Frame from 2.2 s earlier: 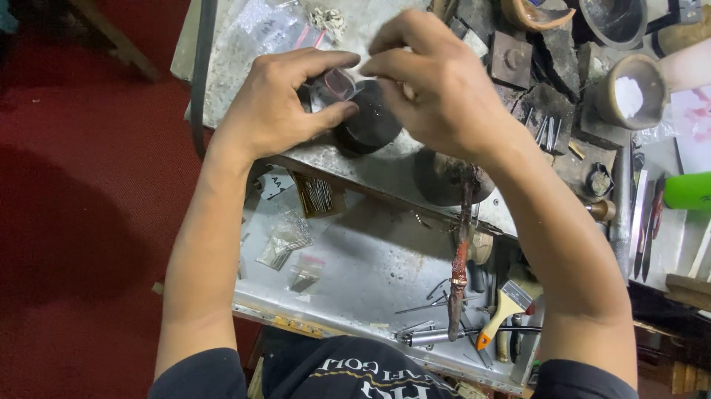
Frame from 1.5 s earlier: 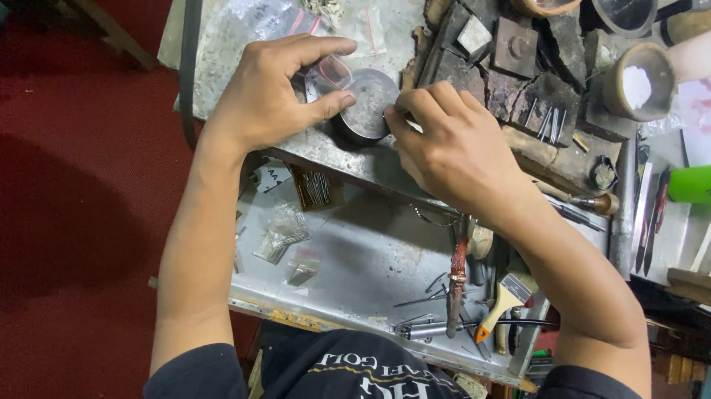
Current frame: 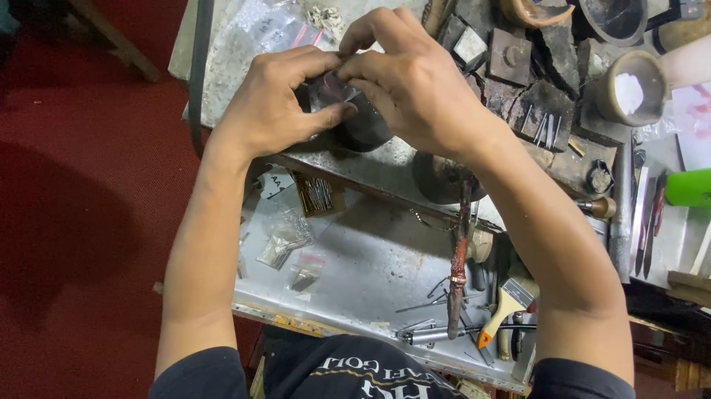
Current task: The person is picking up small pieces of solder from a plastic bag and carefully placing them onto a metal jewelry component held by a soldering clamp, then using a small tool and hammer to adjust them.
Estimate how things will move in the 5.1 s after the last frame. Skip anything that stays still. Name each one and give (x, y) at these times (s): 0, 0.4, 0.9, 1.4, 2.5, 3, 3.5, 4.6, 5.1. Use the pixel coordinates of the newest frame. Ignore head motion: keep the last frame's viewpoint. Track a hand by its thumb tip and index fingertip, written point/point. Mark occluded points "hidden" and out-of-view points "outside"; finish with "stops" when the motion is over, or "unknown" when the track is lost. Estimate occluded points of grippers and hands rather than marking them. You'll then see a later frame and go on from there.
small zip bag with red seal: (331, 88) (324, 78) (305, 46) (300, 49) stops
thin steel punch: hidden hidden hidden hidden hidden (449, 282) (372, 234) (382, 234) (394, 189)
small black dish of putty: (600, 177) (600, 177) (600, 177) (600, 177) (600, 177) (600, 177) (606, 176) (483, 98) (474, 99)
left hand: (353, 110)/(350, 78) (347, 97)/(346, 47) (302, 13)/outside (329, 75)/(291, 11) (390, 249)/(386, 229) (440, 288)/(438, 275) (377, 239)/(380, 223) (387, 239)/(395, 225) (400, 190)/(400, 175)
right hand: (353, 78)/(346, 78) (375, 81)/(347, 74) (494, 142)/(501, 126) (601, 232)/(610, 234) (542, 131)/(544, 142) (490, 298)/(482, 301) (590, 183)/(626, 168) (477, 115)/(520, 101) (647, 224)/(656, 223)

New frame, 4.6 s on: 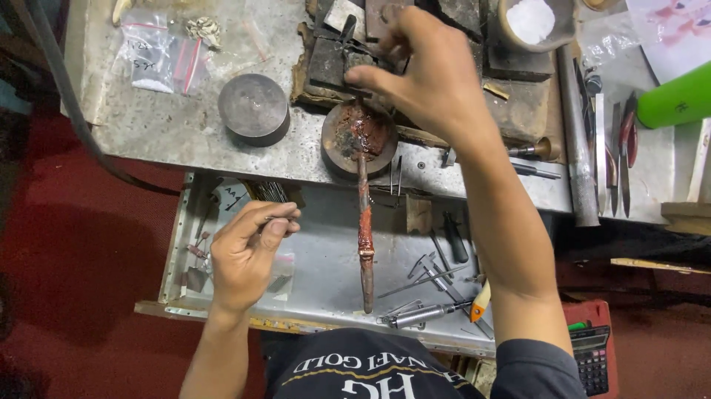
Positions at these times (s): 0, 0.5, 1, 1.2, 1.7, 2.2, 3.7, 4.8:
thin steel punch: (278, 218) (272, 172) (295, 110) (335, 52) (356, 47) (221, 86) (251, 97) (253, 100)
small steel hammer: (513, 167) (513, 167) (499, 155) (507, 159) (502, 157) (494, 162) stops
round steel bench block: (253, 109) (253, 109) (253, 109) (253, 109) (253, 109) (253, 109) (279, 117) (282, 116)
left hand: (283, 222)/(292, 207) (279, 171)/(277, 157) (303, 115)/(300, 105) (341, 60)/(337, 49) (359, 44)/(354, 41) (212, 82)/(228, 79) (257, 99)/(260, 92) (261, 102)/(263, 95)
right hand: (351, 80)/(389, 54) (581, 152)/(589, 148) (508, 167)/(511, 153) (516, 172)/(520, 164) (517, 173)/(522, 170) (518, 178)/(524, 172) stops

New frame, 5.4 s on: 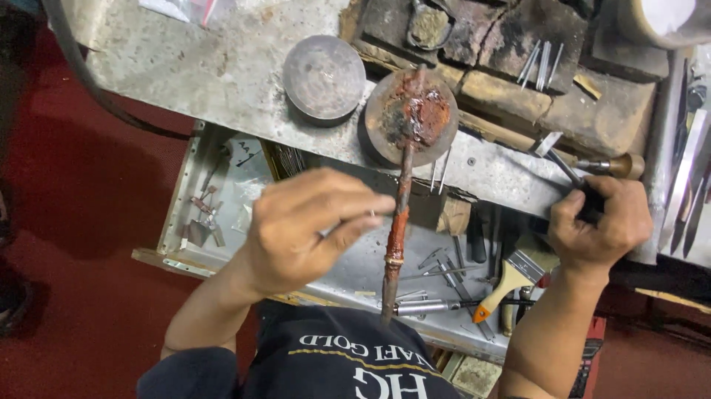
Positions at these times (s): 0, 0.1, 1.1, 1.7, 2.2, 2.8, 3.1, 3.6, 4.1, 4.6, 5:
thin steel punch: (372, 214) (380, 240) (385, 264) (381, 263) hidden hidden hidden (372, 261) (376, 261) (382, 270) hidden
small steel hammer: (570, 173) (570, 173) (570, 169) (570, 169) (570, 171) (570, 170) (574, 168) (634, 253) (624, 308) (467, 293) (457, 290)
left hand: (376, 224)/(384, 206) (384, 249)/(393, 232) (388, 271)/(397, 256) (386, 270)/(393, 254) (390, 286)/(394, 269) (359, 302)/(363, 283) (362, 290)/(371, 270) (373, 269)/(383, 255) (379, 269)/(383, 254) (382, 272)/(383, 258) (383, 265)/(381, 255)
right hand: (583, 192)/(587, 185) (582, 192)/(587, 184) (582, 191)/(587, 182) (583, 191)/(587, 184) (582, 191)/(587, 183) (582, 191)/(587, 185) (585, 189)/(590, 182) (648, 271)/(660, 256) (645, 329)/(677, 309) (511, 340)/(517, 301) (501, 330)/(502, 298)

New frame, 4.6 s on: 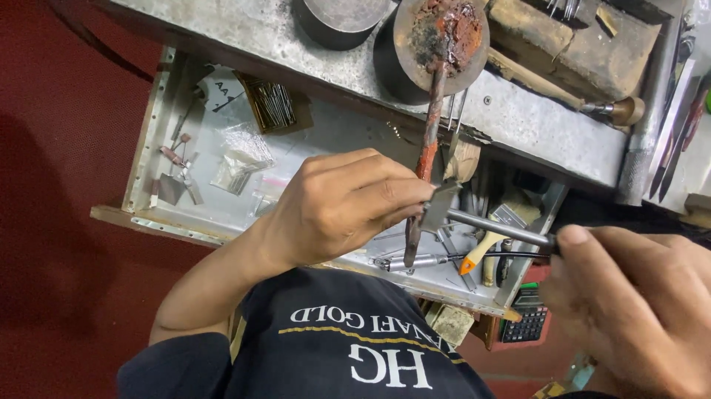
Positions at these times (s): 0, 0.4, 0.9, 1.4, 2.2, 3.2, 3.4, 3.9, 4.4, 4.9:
thin steel punch: (425, 205) hidden hidden hidden (400, 218) outside outside outside outside outside
small steel hammer: (505, 229) (498, 225) (497, 227) (499, 226) (637, 140) (624, 95) (621, 94) stops
left hand: (426, 207)/(427, 192) (425, 200)/(423, 189) (422, 196)/(426, 188) (422, 200)/(423, 190) (399, 224)/(415, 210) outside outside outside outside outside
right hand: (552, 272)/(567, 231) (543, 262)/(555, 227) (541, 273)/(557, 231) (543, 257)/(555, 224) (651, 167)/(657, 154) (624, 120)/(634, 108) (622, 122)/(632, 108) (621, 118)/(631, 109) stops

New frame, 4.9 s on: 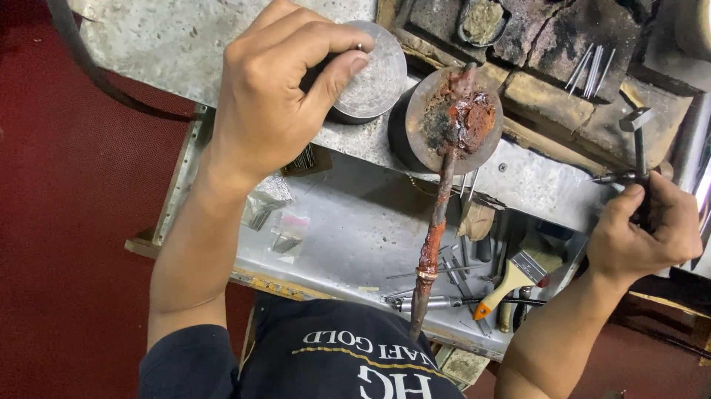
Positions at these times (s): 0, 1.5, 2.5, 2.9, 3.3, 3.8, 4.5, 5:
thin steel punch: (360, 48) (422, 295) (429, 289) (431, 288) (434, 288) (436, 287) (439, 285) (436, 290)
small steel hammer: (640, 158) (651, 178) (671, 198) (670, 220) (616, 291) (560, 314) (563, 313) (554, 317)
left hand: (366, 53)/(366, 45) (428, 303)/(435, 288) (430, 287)/(438, 281) (432, 286)/(439, 282) (436, 288)/(442, 281) stops
right hand: (638, 186)/(650, 176) (651, 206)/(658, 195) (668, 230)/(677, 220) (670, 249)/(683, 236) (649, 309)/(665, 301) (618, 337)/(629, 333) (621, 336)/(626, 331) (616, 344)/(625, 340)

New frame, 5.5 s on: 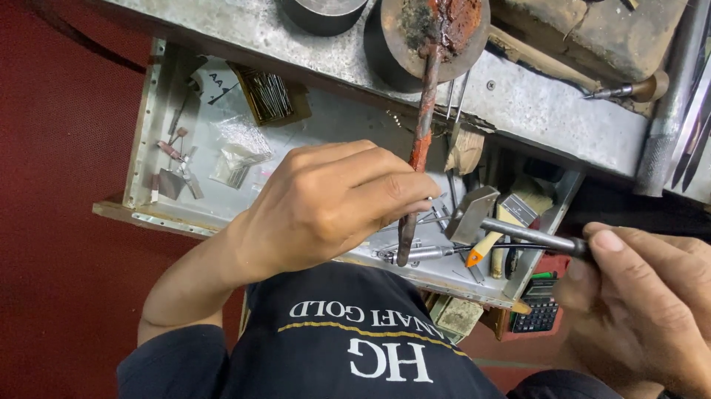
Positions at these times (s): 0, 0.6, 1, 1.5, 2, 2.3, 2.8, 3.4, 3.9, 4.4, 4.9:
small steel hammer: (534, 236) (504, 226) (504, 228) (505, 227) (505, 229) (502, 230) (503, 226) (507, 228) (503, 226) (505, 232) (509, 233)
left hand: (430, 200)/(430, 187) (425, 190)/(422, 187) (423, 185)/(421, 188) (426, 190)/(422, 187) (428, 188)/(422, 191) (428, 187)/(424, 188) (428, 193)/(423, 190) (432, 198)/(424, 193) (429, 195)/(423, 191) (427, 192)/(422, 191) (431, 198)/(424, 193)
right hand: (586, 257)/(608, 241) (561, 243)/(561, 227) (550, 251)/(561, 229) (560, 246)/(562, 229) (564, 243)/(563, 232) (546, 253)/(559, 232) (561, 245)/(563, 227) (568, 241)/(563, 229) (565, 240)/(561, 231) (545, 253)/(561, 232) (547, 257)/(566, 233)

